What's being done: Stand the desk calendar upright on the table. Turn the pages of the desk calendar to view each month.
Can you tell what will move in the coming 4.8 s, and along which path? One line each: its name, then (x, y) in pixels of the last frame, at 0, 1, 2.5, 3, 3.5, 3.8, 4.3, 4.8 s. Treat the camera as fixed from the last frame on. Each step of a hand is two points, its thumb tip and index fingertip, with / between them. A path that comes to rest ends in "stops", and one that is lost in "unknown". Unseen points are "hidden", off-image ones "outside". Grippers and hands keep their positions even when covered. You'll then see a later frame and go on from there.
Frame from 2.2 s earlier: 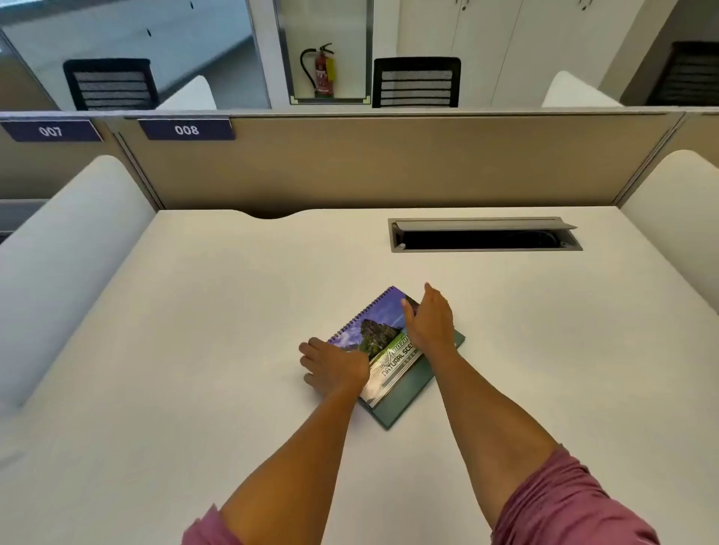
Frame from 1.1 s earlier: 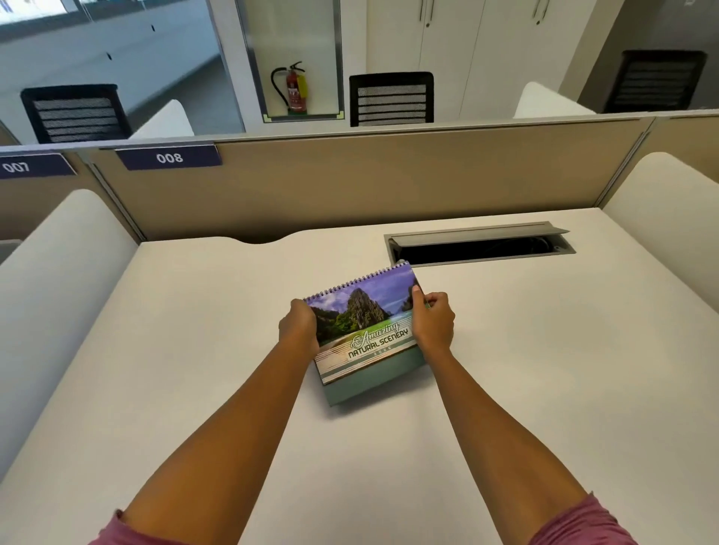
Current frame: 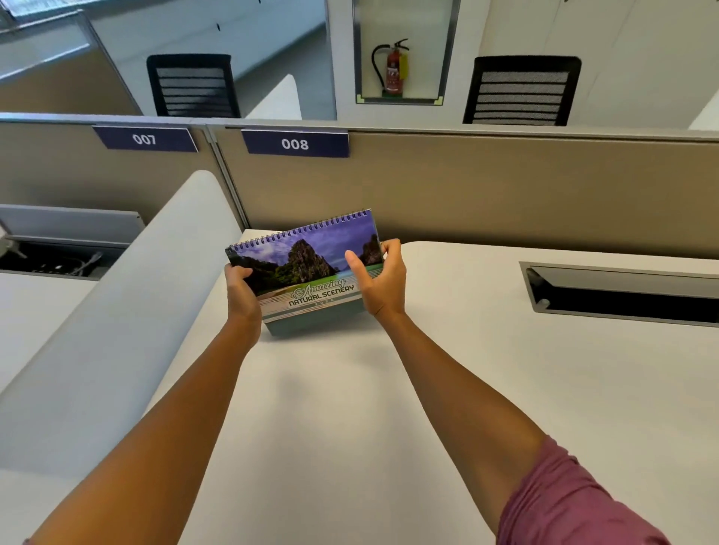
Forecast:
spiral-bound scenic desk calendar: (309, 273) (292, 279) (292, 288) (293, 289) (283, 286) (288, 282) stops
left hand: (246, 273)/(256, 266) (221, 283)/(236, 283) (251, 357)/(252, 335) (250, 361)/(253, 338) (252, 352)/(241, 325) stops
right hand: (349, 253)/(372, 256) (335, 290)/(356, 273) (363, 304)/(367, 307) (387, 272)/(338, 278) (382, 205)/(330, 205) (383, 214)/(360, 213) (333, 305)/(359, 284) (355, 303)/(366, 297)

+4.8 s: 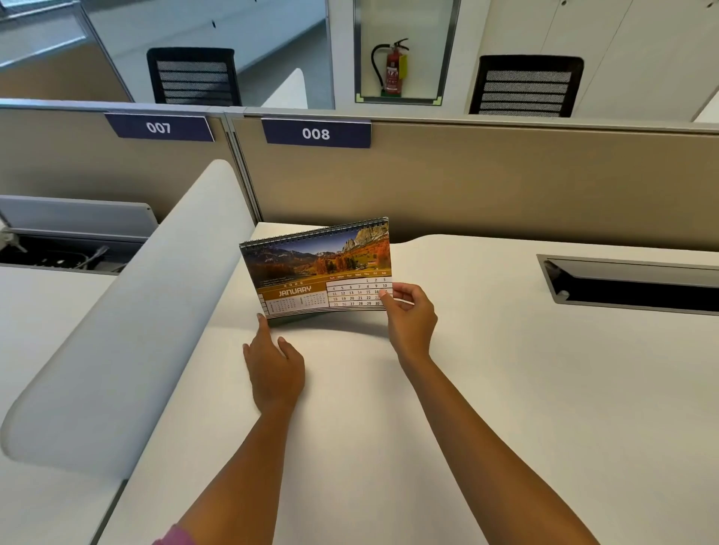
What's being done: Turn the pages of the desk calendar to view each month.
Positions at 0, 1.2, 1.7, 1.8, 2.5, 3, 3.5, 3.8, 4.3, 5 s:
right hand: (384, 293)/(394, 287) (436, 255)/(371, 263) (436, 190)/(375, 191) (427, 190)/(379, 194) (382, 285)/(392, 270) (386, 288)/(395, 283) (390, 291)/(397, 290) (393, 290)/(398, 289) (416, 268)/(379, 278) (432, 186)/(379, 183)

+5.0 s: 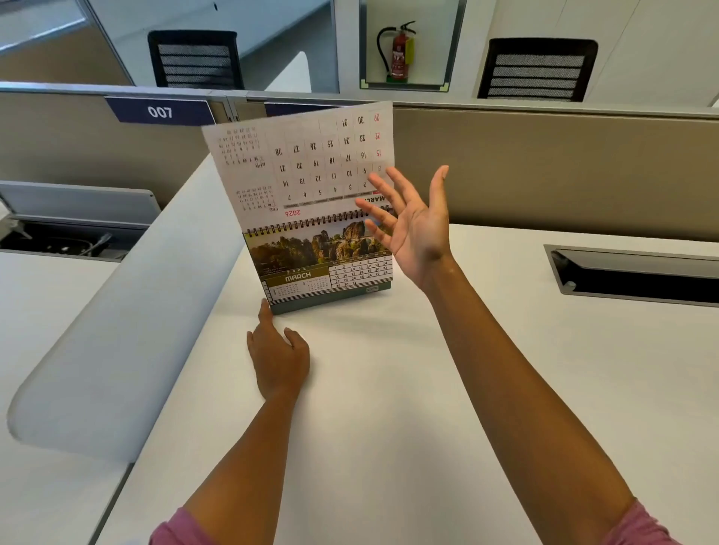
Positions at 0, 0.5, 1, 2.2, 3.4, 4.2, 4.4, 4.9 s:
right hand: (439, 172)/(385, 169) (403, 247)/(407, 244) (380, 278)/(396, 264) (392, 277)/(398, 273) (398, 267)/(390, 272) (462, 190)/(385, 186) (462, 179)/(391, 176) (400, 265)/(399, 256)

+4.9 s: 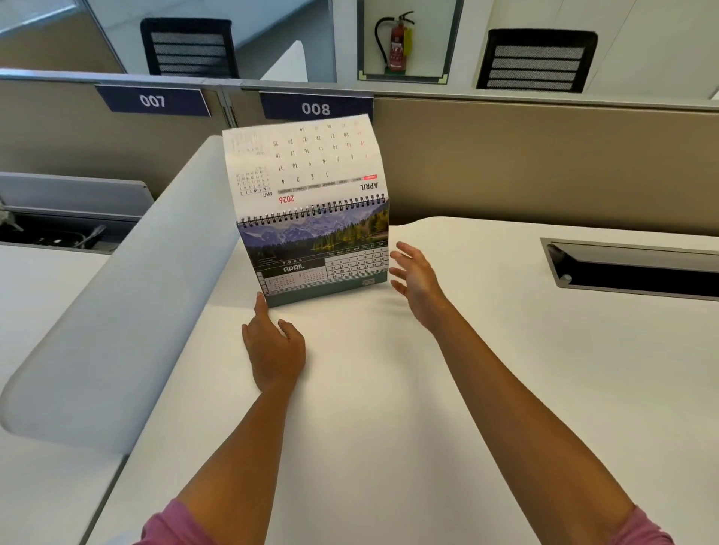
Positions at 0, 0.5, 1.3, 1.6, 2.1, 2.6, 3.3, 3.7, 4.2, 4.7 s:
left hand: (280, 324)/(260, 296) (281, 324)/(261, 296) (289, 328)/(258, 298) (293, 333)/(265, 299) (290, 332)/(270, 306) (293, 326)/(258, 298) stops
right hand: (396, 257)/(395, 248) (380, 271)/(389, 256) (384, 273)/(382, 281) (391, 273)/(382, 275) (443, 241)/(381, 247) (441, 183)/(382, 176) (420, 200)/(394, 197) (416, 179)/(395, 177) (390, 255)/(397, 249) (378, 270)/(387, 256)

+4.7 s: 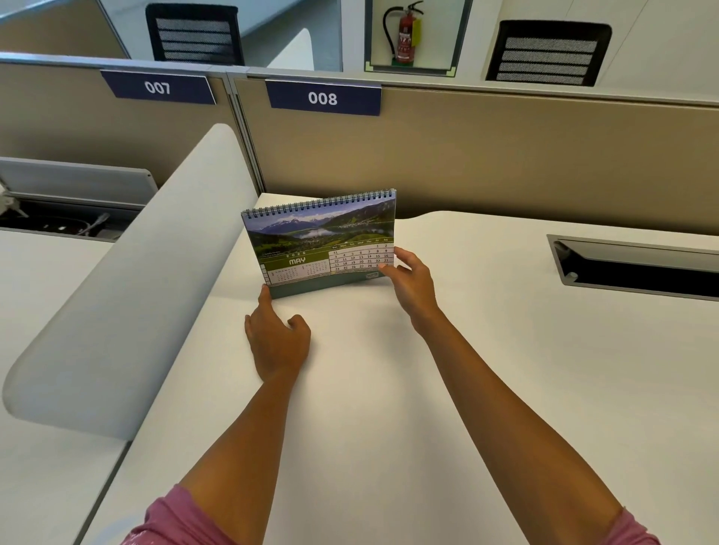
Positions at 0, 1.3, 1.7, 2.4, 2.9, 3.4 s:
right hand: (383, 263)/(392, 250) (416, 245)/(381, 255) (451, 217)/(375, 224) (419, 155)/(362, 169) (413, 176)/(372, 183) (390, 225)/(398, 218)

